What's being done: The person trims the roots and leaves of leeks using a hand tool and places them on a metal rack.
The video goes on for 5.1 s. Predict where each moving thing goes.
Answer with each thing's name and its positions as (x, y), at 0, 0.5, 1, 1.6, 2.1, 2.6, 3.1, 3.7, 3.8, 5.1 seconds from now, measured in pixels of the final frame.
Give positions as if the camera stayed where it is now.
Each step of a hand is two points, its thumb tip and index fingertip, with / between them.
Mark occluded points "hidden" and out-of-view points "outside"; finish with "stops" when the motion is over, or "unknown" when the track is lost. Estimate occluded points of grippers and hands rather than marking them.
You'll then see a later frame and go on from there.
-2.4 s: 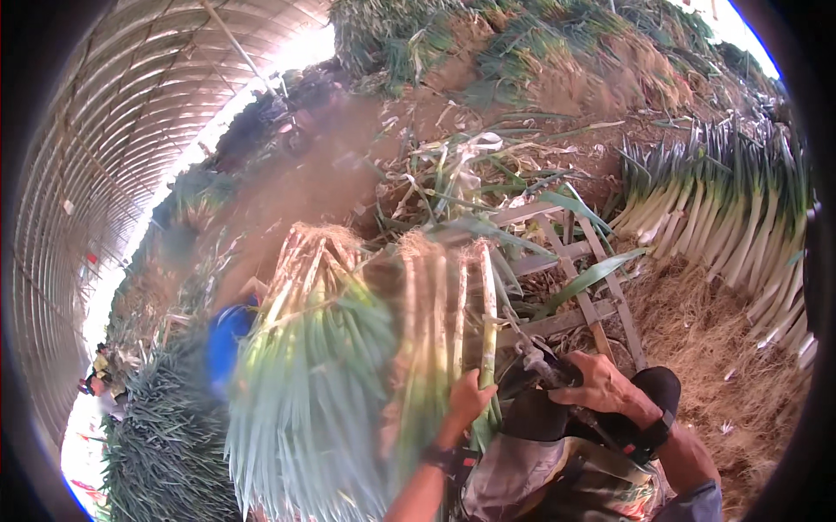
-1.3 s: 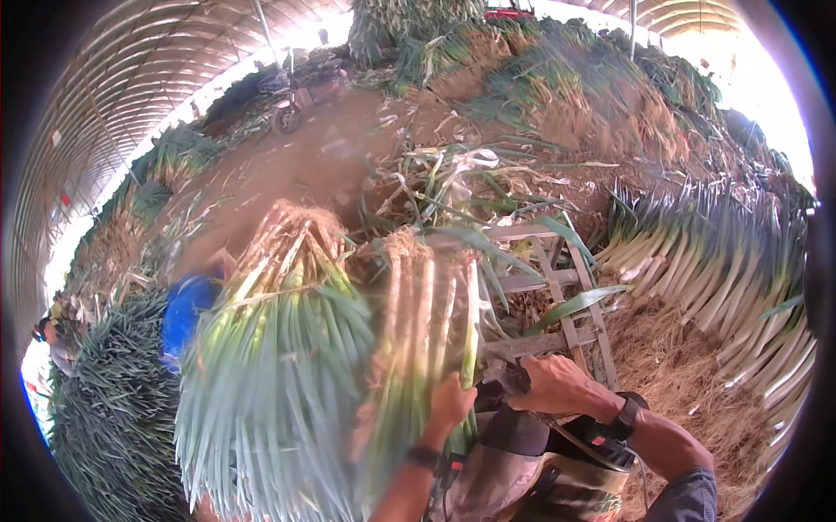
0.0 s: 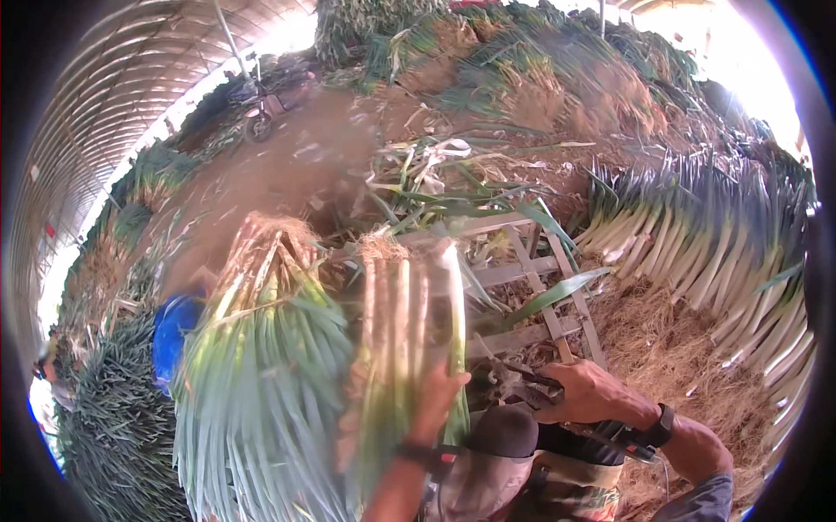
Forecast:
metal hand tool with hose: (525, 388) (515, 403) (496, 378) (493, 367) (475, 317) (490, 338) (504, 375) (479, 315) (484, 314) (470, 396)
left hand: (465, 377)/(457, 368) (463, 380)/(460, 372) (465, 375)/(459, 372) (470, 371)/(459, 375) (475, 370)/(463, 375) (470, 375)/(458, 380) (469, 382)/(457, 374) (470, 387)/(454, 386) (471, 390)/(452, 390) (420, 396)/(408, 377)
right hand: (540, 422)/(550, 391) (528, 437)/(544, 408) (506, 410)/(527, 381) (503, 393)/(517, 365) (485, 346)/(503, 326) (503, 368)/(518, 350) (514, 405)/(526, 380) (488, 347)/(506, 326) (489, 348)/(509, 327) (489, 431)/(506, 402)

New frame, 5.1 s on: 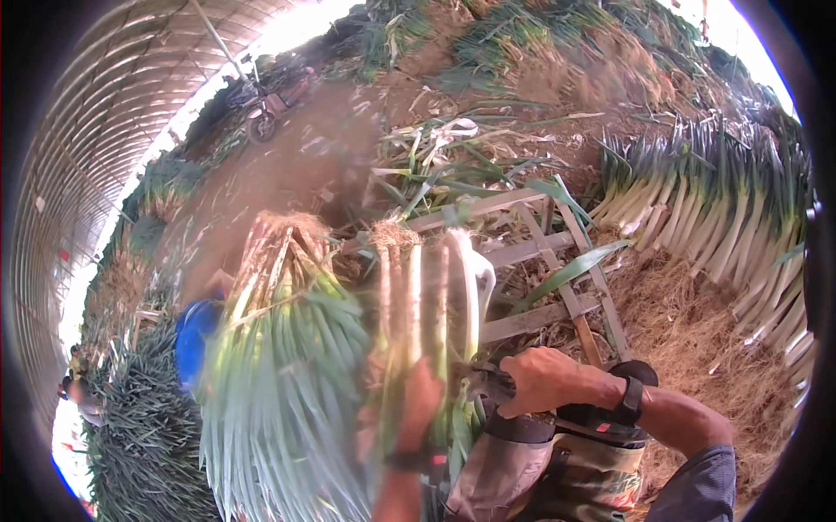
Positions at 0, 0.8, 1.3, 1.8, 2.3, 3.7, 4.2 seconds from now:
metal hand tool with hose: (486, 381) (484, 374) (473, 334) (459, 305) (515, 380) (501, 417) (502, 411)
right hand: (506, 416)/(523, 385) (499, 406)/(511, 376) (488, 367)/(500, 342) (473, 329)/(486, 311) (533, 413)/(535, 377) (526, 447)/(535, 415) (524, 445)/(534, 410)

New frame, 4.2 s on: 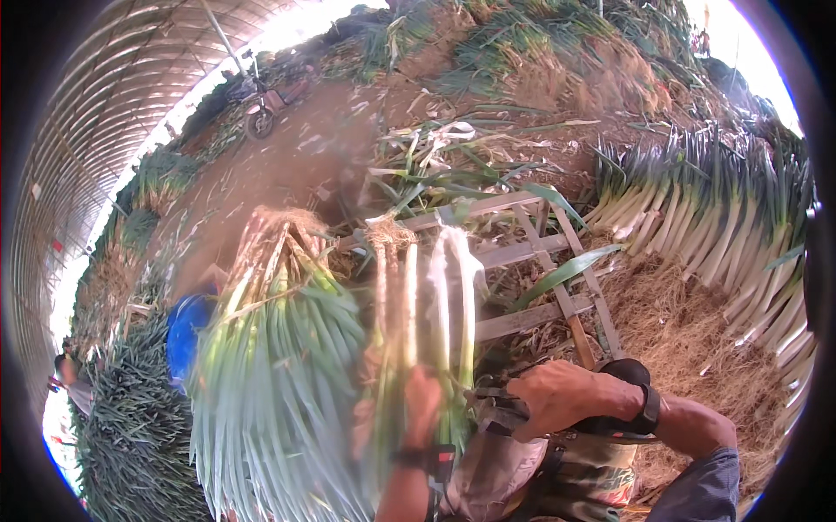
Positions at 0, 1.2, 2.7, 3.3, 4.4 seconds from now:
metal hand tool with hose: (499, 406) (489, 348) (458, 386) (441, 328) (483, 398)
long leek with white stalk: (410, 352) (435, 344) (438, 345) hidden hidden
leek with long loose leaf: (393, 350) (393, 350) (408, 336) (417, 338) (422, 356)
left hand: (429, 383)/(427, 373) (456, 381)/(439, 376) (394, 356)/(388, 347) (355, 319)/(353, 309) (431, 398)/(413, 388)
right hand: (521, 439)/(530, 406) (504, 381)/(516, 351) (481, 422)/(489, 391) (449, 351)/(440, 324) (506, 432)/(513, 395)

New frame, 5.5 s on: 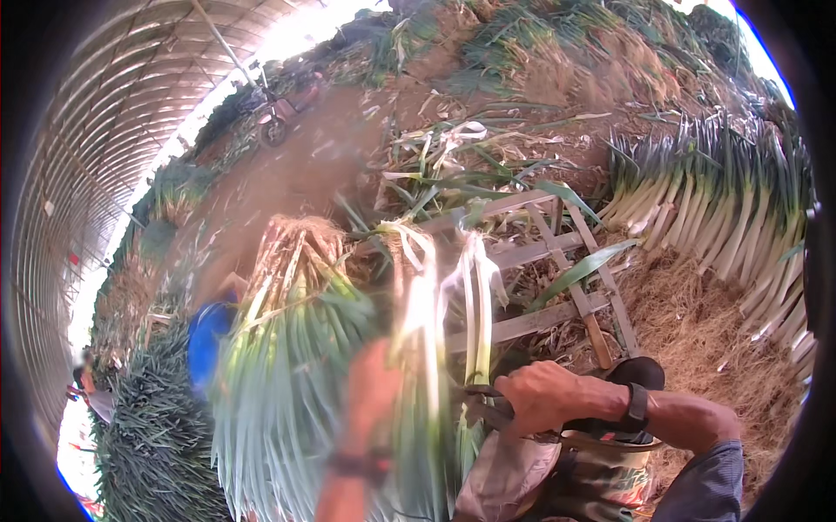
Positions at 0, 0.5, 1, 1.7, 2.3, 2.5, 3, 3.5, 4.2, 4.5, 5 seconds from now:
metal hand tool with hose: (486, 405) (461, 338) (480, 358) (479, 388) (462, 397) (459, 371) (447, 329) (455, 334) (471, 401) (466, 417) (465, 398)
leek with long loose leaf: (430, 355) (431, 350) (429, 345) (451, 351) stops
left hand: (389, 367)/(385, 345) (433, 397)/(427, 384) (437, 374)/(424, 365) (447, 397)/(434, 387) (346, 355)/(341, 342) (395, 378)/(390, 365) (413, 382)/(405, 377) (366, 363)/(366, 350) (420, 409)/(407, 398) (418, 419)/(403, 407) (422, 411)/(411, 401)
right hand: (507, 438)/(517, 404) (478, 371)/(485, 344) (489, 382)/(502, 359) (499, 415)/(506, 388) (482, 428)/(485, 401) (475, 402)/(474, 372) (462, 355)/(448, 316) (465, 351)/(458, 332) (489, 434)/(497, 406) (490, 452)/(496, 417) (487, 437)/(498, 402)

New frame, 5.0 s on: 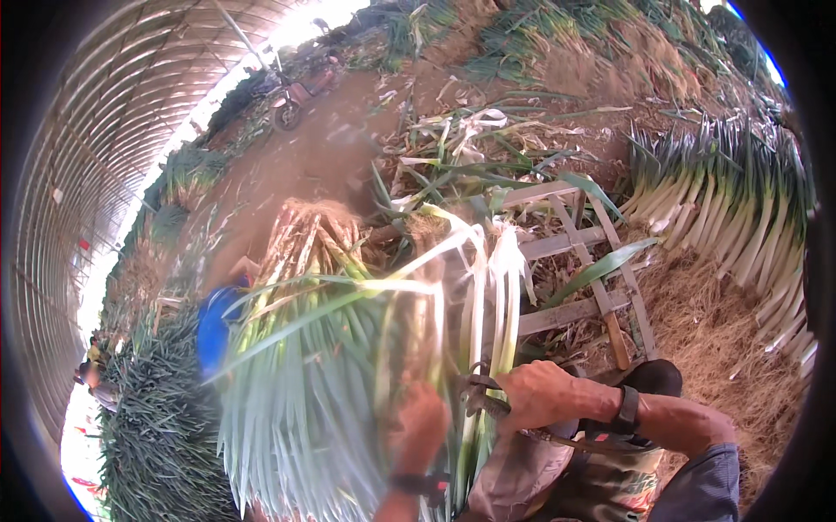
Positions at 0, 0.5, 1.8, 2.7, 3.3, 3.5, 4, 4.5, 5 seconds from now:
metal hand tool with hose: (482, 394) (476, 352) (498, 368) (467, 335) (497, 379) (493, 359) (477, 397) (477, 412) (471, 410)
leek with bent outer leaf: (435, 363) (438, 358) (444, 374) (441, 386) (443, 386) (446, 388) (433, 393) stops
left hand: (435, 404)/(424, 393) (447, 395)/(430, 377) (439, 404)/(431, 387) (445, 420)/(435, 409) (441, 408)/(434, 385) (443, 416)/(434, 396) (432, 391)/(420, 378) (415, 369)/(405, 369) (343, 340)/(322, 325)
right hand: (503, 436)/(515, 400) (491, 388)/(503, 357) (513, 392)/(517, 368) (481, 369)/(487, 339) (514, 417)/(523, 383) (510, 399)/(522, 367) (501, 431)/(508, 396) (503, 445)/(508, 412) (491, 440)/(492, 409)

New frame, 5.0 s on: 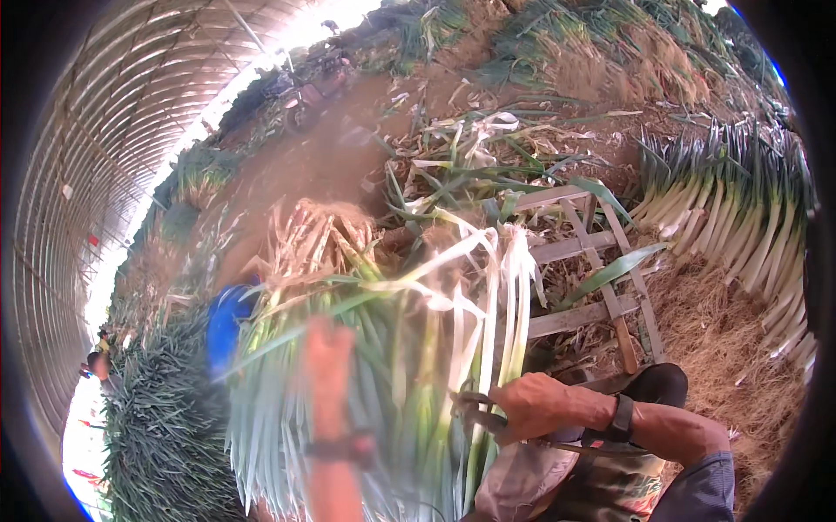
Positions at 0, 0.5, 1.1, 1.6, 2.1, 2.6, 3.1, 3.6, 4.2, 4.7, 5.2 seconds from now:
metal hand tool with hose: (479, 411) (478, 390) (472, 366) (463, 336) (459, 332) (486, 411) (477, 392) (481, 432) (471, 394) (454, 355) (481, 383)
leek with yellowish stalk: (428, 355) (432, 354) (441, 369) (441, 368) (440, 372) (446, 373) (446, 373) hidden hidden hidden hidden
thick leek with green leaves: (400, 359) (400, 359) (400, 359) (400, 359) (400, 359) (417, 362) (421, 369) (424, 374) (424, 378) (427, 358) (420, 363)
left hand: (355, 341)/(334, 326) (440, 387)/(422, 381) (449, 417)/(435, 405) (466, 405)/(441, 395) (460, 406)/(438, 398) (437, 401)/(418, 396) (428, 413)/(408, 397) (422, 423)/(415, 396) (353, 384)/(346, 361) (451, 389)/(430, 379) (424, 385)/(413, 386)
right hand: (499, 441)/(500, 411) (498, 424)/(505, 392) (486, 398)/(494, 370) (475, 368)/(485, 339) (471, 360)/(475, 333) (495, 429)/(504, 414) (492, 425)/(494, 396) (511, 456)/(499, 435) (488, 429)/(496, 401) (470, 383)/(459, 347) (496, 416)/(494, 387)

